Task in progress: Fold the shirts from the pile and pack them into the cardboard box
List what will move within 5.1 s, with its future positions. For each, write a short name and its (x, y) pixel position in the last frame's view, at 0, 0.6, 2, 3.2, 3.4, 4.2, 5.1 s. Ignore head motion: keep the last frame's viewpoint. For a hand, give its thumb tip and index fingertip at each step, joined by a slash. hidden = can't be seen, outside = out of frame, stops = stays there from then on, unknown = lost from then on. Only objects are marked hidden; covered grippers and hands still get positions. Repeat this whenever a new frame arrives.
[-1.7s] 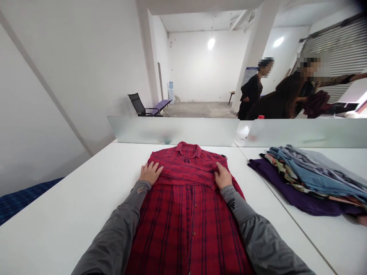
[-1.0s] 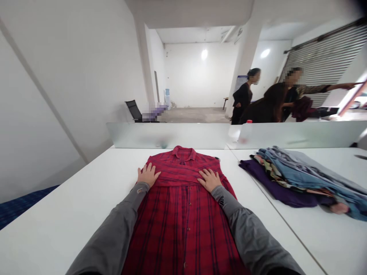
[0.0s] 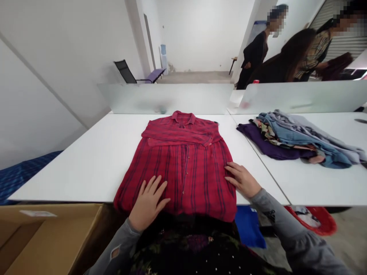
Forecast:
red plaid shirt: (179, 164) (179, 164) (179, 164) (180, 168) (180, 168) (181, 171) (189, 173)
left hand: (166, 199)/(167, 183) (189, 215)/(196, 198) (188, 213)/(192, 199) (182, 205)/(191, 200) (181, 204)/(191, 201) (181, 211)/(186, 213) (121, 199)/(112, 197)
right hand: (227, 176)/(224, 167) (242, 214)/(234, 213) (257, 194)/(254, 194) (236, 216)/(242, 204) (232, 216)/(239, 204) (256, 218)/(245, 209) unknown

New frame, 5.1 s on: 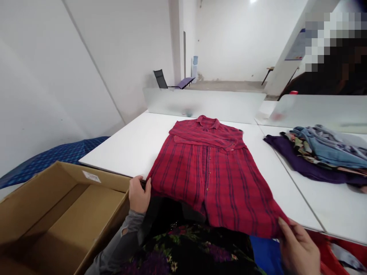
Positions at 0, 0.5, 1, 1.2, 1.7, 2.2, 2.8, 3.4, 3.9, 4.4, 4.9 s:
red plaid shirt: (208, 172) (205, 167) (211, 176) (211, 166) (208, 138) (208, 137) (214, 160) (214, 160) (214, 160) (214, 160) (199, 156)
left hand: (149, 179)/(143, 176) (154, 182)/(150, 183) (148, 190)/(153, 184) (152, 156)/(156, 155) unknown

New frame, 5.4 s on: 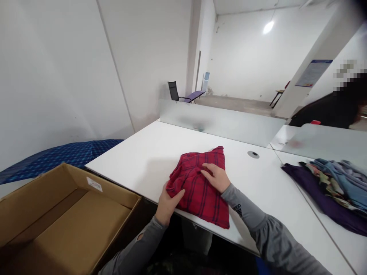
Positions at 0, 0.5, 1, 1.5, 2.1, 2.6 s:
red plaid shirt: (201, 185) (212, 199) (209, 202) (209, 202) (183, 198) (43, 221)
left hand: (182, 189)/(175, 178) (177, 174)/(173, 167) (198, 212)/(200, 194) (180, 221)/(182, 223) (158, 212)/(161, 199) outside
right hand: (201, 173)/(200, 168) (223, 197)/(225, 199) (217, 182)/(213, 173) unknown

